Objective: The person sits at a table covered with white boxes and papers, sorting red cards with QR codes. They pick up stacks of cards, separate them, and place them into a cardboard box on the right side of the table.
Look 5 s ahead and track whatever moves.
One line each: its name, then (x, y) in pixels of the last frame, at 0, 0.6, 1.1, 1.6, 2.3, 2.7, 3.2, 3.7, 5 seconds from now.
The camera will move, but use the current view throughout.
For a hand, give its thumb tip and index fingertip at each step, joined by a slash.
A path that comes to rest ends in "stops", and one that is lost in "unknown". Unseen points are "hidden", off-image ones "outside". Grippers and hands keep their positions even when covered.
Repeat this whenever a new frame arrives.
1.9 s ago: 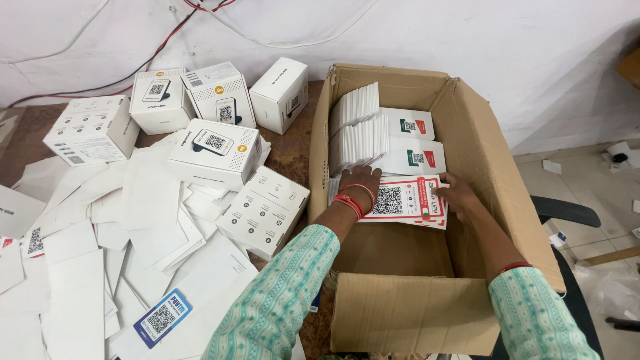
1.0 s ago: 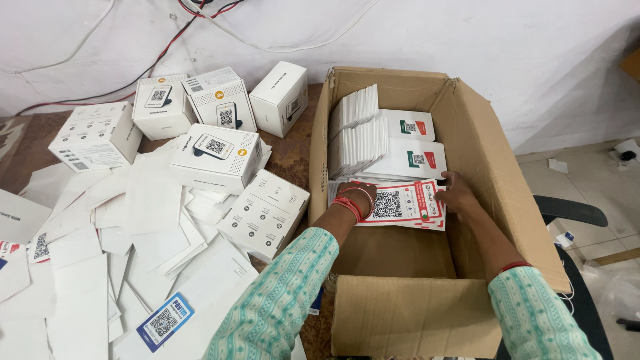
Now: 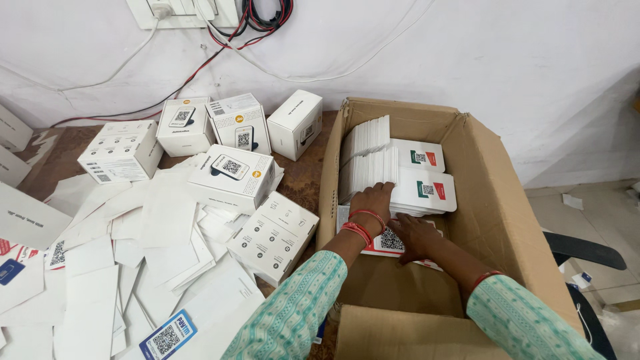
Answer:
stack of red QR cards: (398, 238) (402, 234) (412, 232) (414, 235) (419, 239) (428, 244) (417, 242) (410, 242) (410, 242)
left hand: (382, 206)/(389, 188) (383, 204)/(389, 187) (382, 210)/(386, 188) (377, 225)/(385, 215) (376, 238)/(373, 219) (376, 223)/(375, 208) (394, 209)/(402, 199) (304, 202)/(309, 194) (144, 278)/(138, 254)
right hand: (402, 268)/(388, 222) (407, 260)/(404, 229) (397, 237)/(394, 227) (419, 260)/(403, 221) (390, 252)/(390, 234) (375, 262)/(376, 231) (381, 229)/(382, 218) (373, 207)/(376, 195) (151, 259)/(162, 236)

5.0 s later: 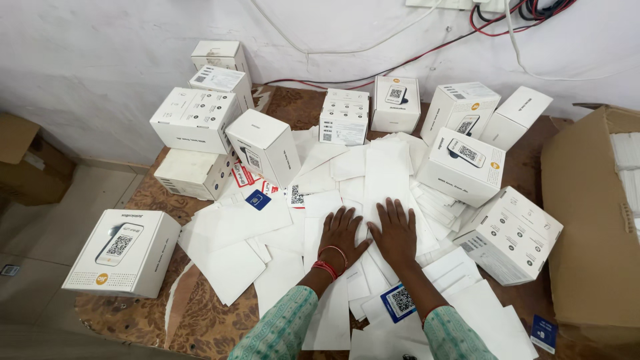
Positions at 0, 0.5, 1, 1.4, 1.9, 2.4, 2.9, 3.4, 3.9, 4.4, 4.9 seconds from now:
stack of red QR cards: (386, 180) (382, 184) (383, 184) (373, 197) (334, 210) (332, 212) (334, 216) (337, 217) stops
red QR card with white back: hidden hidden hidden hidden (386, 178) (386, 178) (386, 188) (405, 173) (342, 219) hidden hidden
left hand: (369, 240)/(358, 216) (363, 219)/(355, 206) (350, 214)/(346, 205) (343, 217)/(359, 216) (339, 221)/(345, 215) (338, 220)/(344, 214) (339, 224)/(344, 219) (342, 226)/(345, 220) (342, 224)/(347, 218) stops
right hand: (370, 223)/(381, 204) (371, 229)/(377, 208) (386, 217)/(383, 207) (397, 225)/(390, 217) (377, 217)/(390, 192) (374, 219)/(385, 201) (373, 227)/(384, 202) (414, 199)/(414, 192) (360, 244)/(360, 246) (385, 200)/(393, 195) (373, 182)/(378, 169)

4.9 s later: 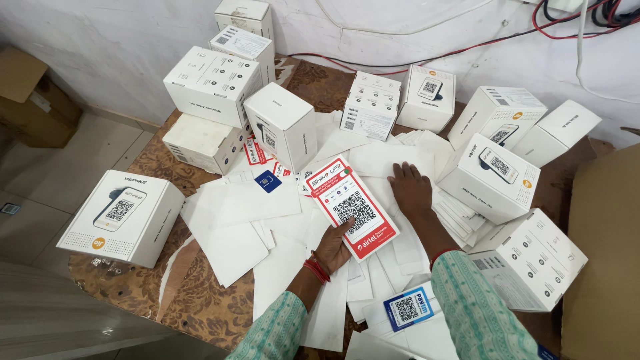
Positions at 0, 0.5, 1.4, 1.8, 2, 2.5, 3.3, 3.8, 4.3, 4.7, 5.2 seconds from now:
stack of red QR cards: (351, 208) (350, 206) (351, 209) (350, 210) (350, 210) (352, 210) (343, 192) (350, 196) (351, 198) (346, 200) (351, 198)
red QR card with white back: (390, 161) (392, 160) (393, 162) (399, 185) (400, 191) (408, 184) hidden hidden hidden hidden hidden
red QR card with white back: hidden hidden hidden hidden hidden hidden (396, 182) (395, 186) (421, 163) (367, 193) hidden
left hand: (352, 218)/(359, 214) (352, 218)/(358, 213) (353, 219)/(358, 214) (352, 220)/(358, 214) (353, 220)/(357, 214) (354, 220)/(361, 213) (344, 203)/(348, 201) (349, 206)/(351, 205) (350, 209)/(350, 207) (344, 202)/(352, 206) (352, 206)/(351, 204)
right hand: (390, 179)/(397, 165) (394, 186)/(402, 170) (402, 182)/(400, 176) (397, 209)/(398, 210) (403, 221)/(407, 223) (431, 192)/(427, 195) (371, 218)/(378, 177) (376, 210)/(388, 180) (441, 167)/(441, 165) (385, 185)/(385, 176) (380, 184)/(381, 168)

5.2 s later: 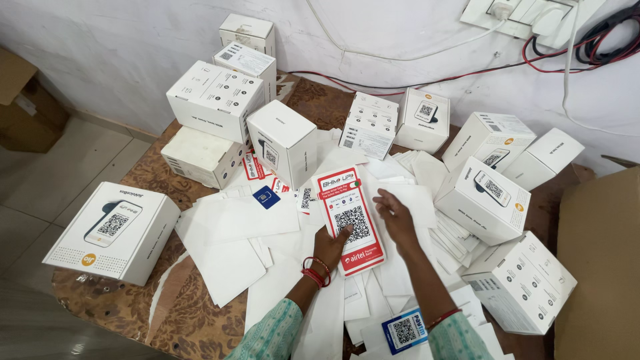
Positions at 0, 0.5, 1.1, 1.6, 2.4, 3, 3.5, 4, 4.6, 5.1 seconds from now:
stack of red QR cards: (350, 220) (350, 220) (349, 222) (350, 222) (338, 215) (341, 217) (342, 220) (359, 223) (389, 259) (377, 243)
red QR card with white back: hidden (385, 191) (395, 202) (379, 215) hidden hidden hidden hidden hidden hidden
red QR card with white back: hidden hidden hidden hidden (377, 194) (381, 198) (357, 200) hidden hidden hidden
left hand: (351, 228)/(349, 226) (349, 227)/(348, 226) (349, 227)/(347, 227) (344, 223)/(347, 225) (333, 218)/(339, 219) (334, 219)/(339, 222) (332, 221)/(340, 223) (351, 228)/(348, 230) (384, 275)/(376, 267) (380, 268)/(373, 262)
right hand: (378, 206)/(379, 190) (386, 224)/(390, 183) (391, 228)/(416, 196) (370, 229)/(380, 209) (372, 225)/(394, 197) (390, 219)/(406, 214) (376, 246)/(372, 228) (373, 251)/(401, 227) (387, 272)/(395, 257) (386, 269)/(387, 255)

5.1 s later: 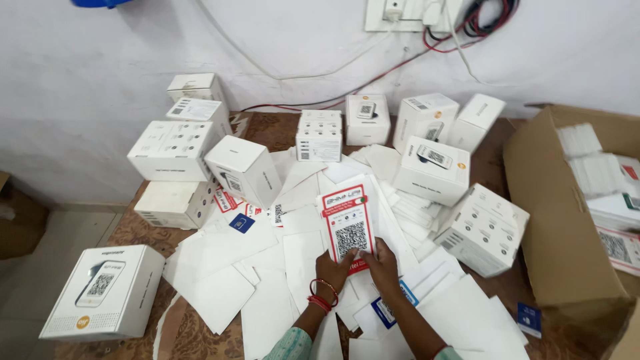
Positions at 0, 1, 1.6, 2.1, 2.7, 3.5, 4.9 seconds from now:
stack of red QR cards: (348, 230) outside (628, 254) (629, 258) (624, 253) outside hidden
left hand: (355, 251)/(350, 248) outside/(604, 188) (600, 234)/(584, 207) (602, 234)/(582, 209) (598, 235)/(582, 212) (616, 201)/(620, 183) (311, 241)/(295, 226)
right hand: (362, 252)/(362, 239) outside (619, 233)/(609, 232) (604, 283)/(580, 226) (600, 260)/(591, 221) (634, 210)/outside (338, 247)/(340, 224)

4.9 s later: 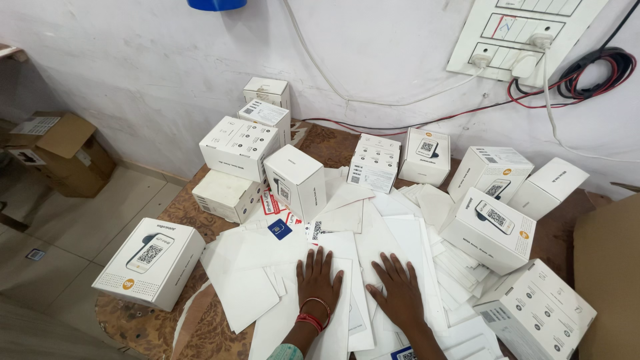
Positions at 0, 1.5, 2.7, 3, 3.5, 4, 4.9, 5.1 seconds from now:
white Jio speaker box: (295, 181) (295, 181) (294, 178) (295, 174) (388, 193) (431, 244) stops
left hand: (341, 272)/(328, 251) (345, 271)/(332, 251) (317, 274)/(319, 258) (315, 272)/(318, 256) (320, 260)/(321, 249) (319, 247)/(324, 240) (306, 234)/(304, 219) (308, 235)/(305, 220)
right hand: (368, 285)/(375, 261) (375, 286)/(380, 264) (299, 209)/(324, 172) (289, 188)/(325, 152) (370, 202)/(415, 180) (360, 231)/(377, 213) (331, 218)/(330, 215) (338, 224)/(333, 220)

